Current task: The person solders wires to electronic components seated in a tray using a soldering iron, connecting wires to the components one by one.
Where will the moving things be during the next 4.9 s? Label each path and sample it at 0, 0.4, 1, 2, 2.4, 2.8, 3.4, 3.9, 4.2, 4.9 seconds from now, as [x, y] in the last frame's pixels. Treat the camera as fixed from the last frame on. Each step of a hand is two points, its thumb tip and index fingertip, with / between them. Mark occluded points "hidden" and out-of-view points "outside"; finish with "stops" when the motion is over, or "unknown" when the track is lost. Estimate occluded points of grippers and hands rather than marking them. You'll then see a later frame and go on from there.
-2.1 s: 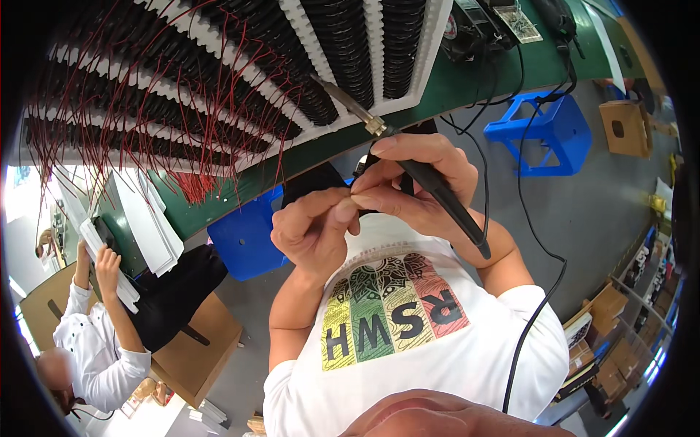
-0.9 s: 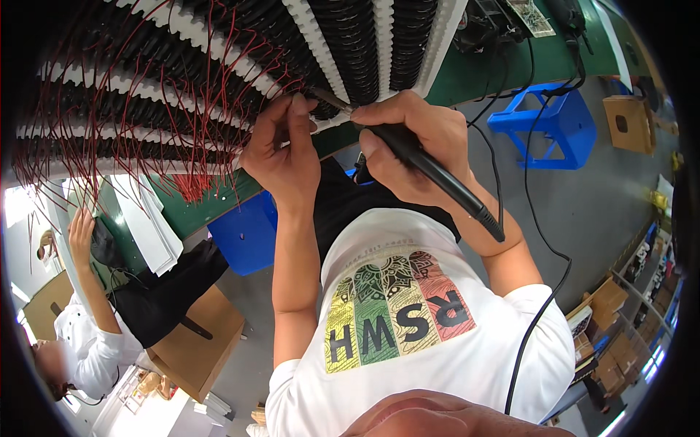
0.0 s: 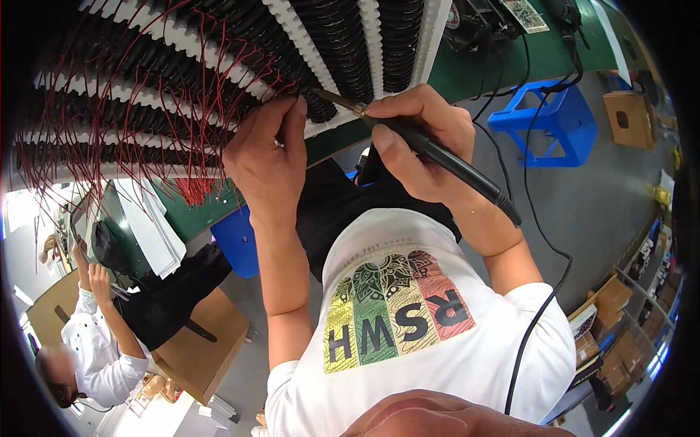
black soldering iron: [418, 140] [418, 139] [416, 131] [436, 139] [475, 120] [468, 127] [453, 143] [463, 135] [432, 140] [438, 147]
thin red wire: hidden hidden hidden hidden hidden hidden [190, 188] [159, 208] [341, 190] [355, 178]
left hand: [294, 108]/[290, 102] [298, 113]/[291, 104] [299, 110]/[296, 108] [290, 132]/[279, 126] [196, 181]/[190, 183] [195, 179]/[192, 185] [193, 187]/[191, 190] [178, 212]/[177, 211] [339, 209]/[335, 207] [354, 186]/[351, 178]
right hand: [380, 139]/[375, 116] [377, 135]/[375, 114] [376, 131]/[372, 112] [414, 140]/[411, 119] [477, 131]/[477, 104] [464, 137]/[469, 110] [437, 151]/[444, 127] [439, 151]/[451, 123] [389, 182]/[397, 141] [386, 193]/[405, 132]

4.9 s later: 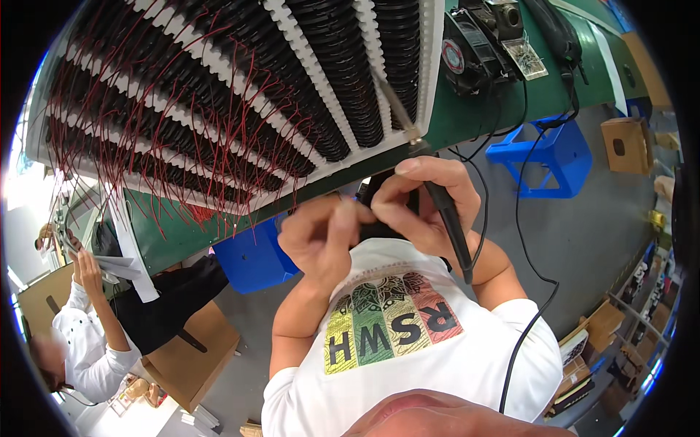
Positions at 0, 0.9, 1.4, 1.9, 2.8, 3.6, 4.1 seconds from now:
black soldering iron: [429, 173] [412, 209] [403, 207] [408, 201] [405, 195] [431, 181] [458, 135]
thin red wire: [352, 200] [296, 163] [295, 162] [294, 160] [295, 155] hidden hidden
left hand: [351, 208]/[349, 200] [309, 178]/[309, 172] unknown
right hand: [380, 214]/[399, 158] [378, 203]/[376, 185] [368, 200]/[363, 183] [375, 199]/[370, 181] [369, 195]/[366, 176] [416, 182]/[416, 162] [456, 145]/[454, 119]

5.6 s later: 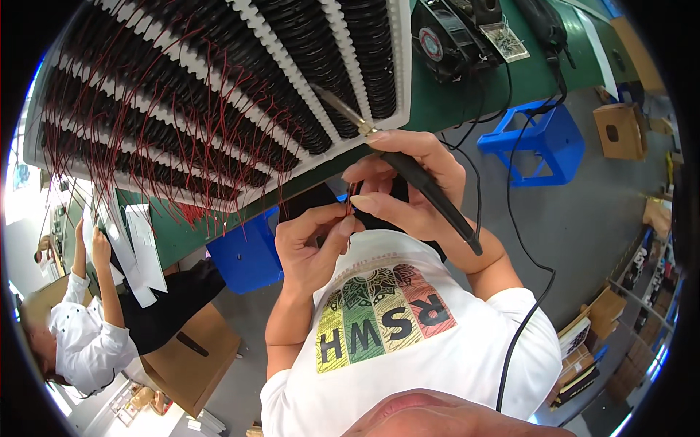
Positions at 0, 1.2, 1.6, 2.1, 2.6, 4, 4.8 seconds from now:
black soldering iron: [405, 164] [417, 181] [404, 189] [399, 189] [396, 191] [411, 181] [401, 188]
thin red wire: [349, 208] [298, 149] [283, 148] [289, 160] [281, 157] [286, 148] [284, 159]
left hand: [349, 224]/[349, 211] [308, 163]/[302, 166] [291, 154]/[287, 160] [298, 166]/[295, 168] [289, 166]/[288, 169] [294, 153]/[291, 158] [293, 173]/[294, 171]
right hand: [361, 203]/[371, 143] [407, 182]/[398, 161] [373, 186]/[369, 162] [364, 190]/[360, 166] [360, 192]/[358, 168] [372, 178]/[367, 156] [367, 189]/[360, 164]

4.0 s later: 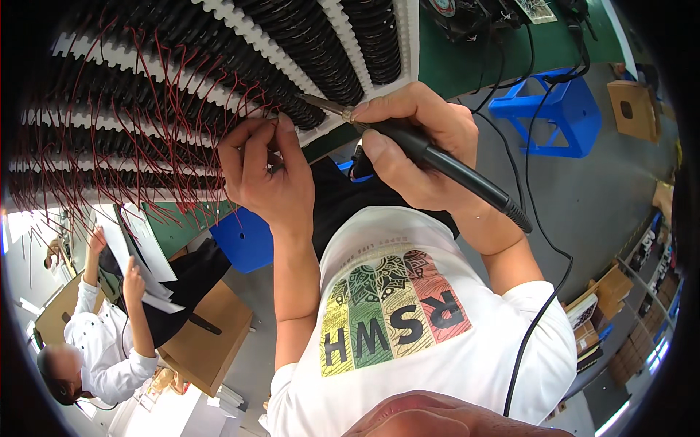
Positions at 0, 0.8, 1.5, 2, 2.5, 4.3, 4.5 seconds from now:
thin red wire: [271, 117] [269, 129] [300, 177] [302, 167] [303, 169] [296, 158] [295, 156]
left hand: [281, 122]/[278, 127] [281, 143]/[282, 142] [284, 141]/[285, 140] [289, 122]/[289, 126] [289, 122]/[290, 128] [290, 123]/[286, 123] [290, 122]/[286, 123]
right hand: [370, 143]/[361, 119] [364, 156]/[354, 128] [383, 167]/[387, 122] [380, 157]/[371, 131] [365, 152]/[356, 130] stops

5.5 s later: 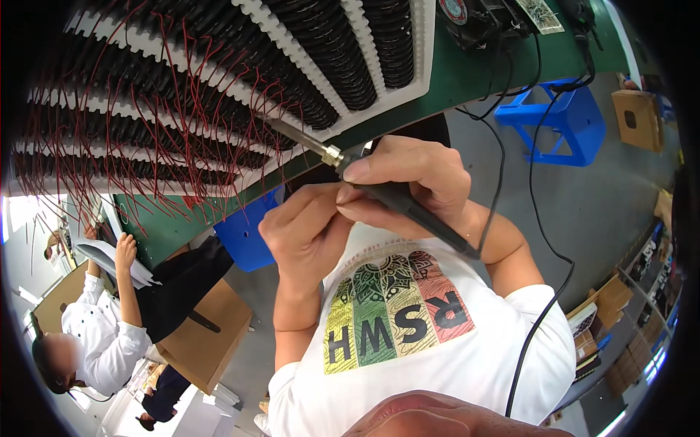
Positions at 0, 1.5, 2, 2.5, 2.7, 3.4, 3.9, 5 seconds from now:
black soldering iron: [377, 185] [415, 156] [407, 160] [426, 150] [425, 152] [416, 149] [419, 148] [499, 108]
thin red wire: [340, 201] [284, 117] [288, 117] [288, 117] [287, 117] [287, 114] [289, 113] hidden
left hand: [340, 193]/[338, 185] [297, 129]/[295, 126] [300, 130]/[298, 127] [302, 130]/[299, 127] [300, 132]/[294, 128] [301, 132]/[296, 128] [304, 131]/[297, 128] [198, 165]/[192, 167]
right hand: [355, 195]/[363, 159] [379, 156]/[368, 134] [371, 154]/[356, 134] [391, 153]/[384, 134] [391, 156]/[383, 137] [379, 146]/[366, 127] [384, 146]/[370, 126] [502, 124]/[506, 93]

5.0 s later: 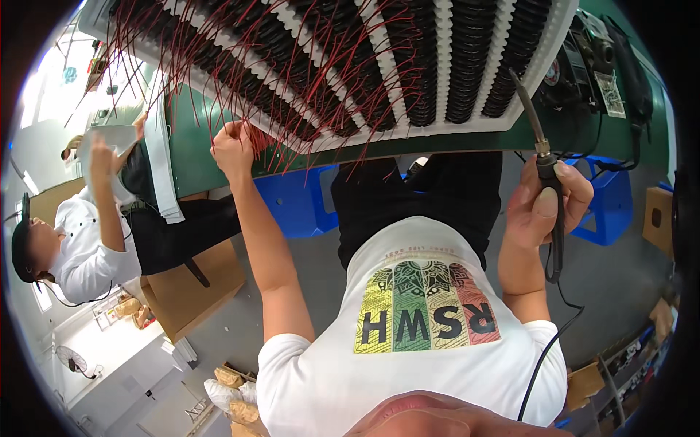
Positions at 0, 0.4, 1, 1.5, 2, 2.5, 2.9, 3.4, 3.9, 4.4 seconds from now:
black soldering iron: [548, 175] [523, 185] [476, 169] [446, 179] [450, 189] [442, 188] [440, 180] [438, 180] [452, 184] [447, 185]
thin red wire: hidden [216, 133] [378, 184] [389, 188] [353, 126] [343, 113] [343, 111] [348, 114] stops
left hand: [243, 125]/[236, 124] [216, 130]/[215, 132] [371, 206]/[373, 199] [390, 204]/[391, 196] [355, 139]/[354, 138] [347, 129]/[346, 131] [350, 126]/[347, 129] [355, 129]/[353, 132] [355, 131]/[352, 133] [354, 132]/[355, 127]
right hand: [545, 191]/[559, 164] [518, 198]/[532, 169] [423, 197]/[448, 162] [398, 199]/[422, 163] [425, 185]/[435, 161] [414, 175]/[412, 153] [412, 167]/[411, 147] [408, 165]/[405, 145] [426, 173]/[425, 156] [420, 173]/[422, 157]

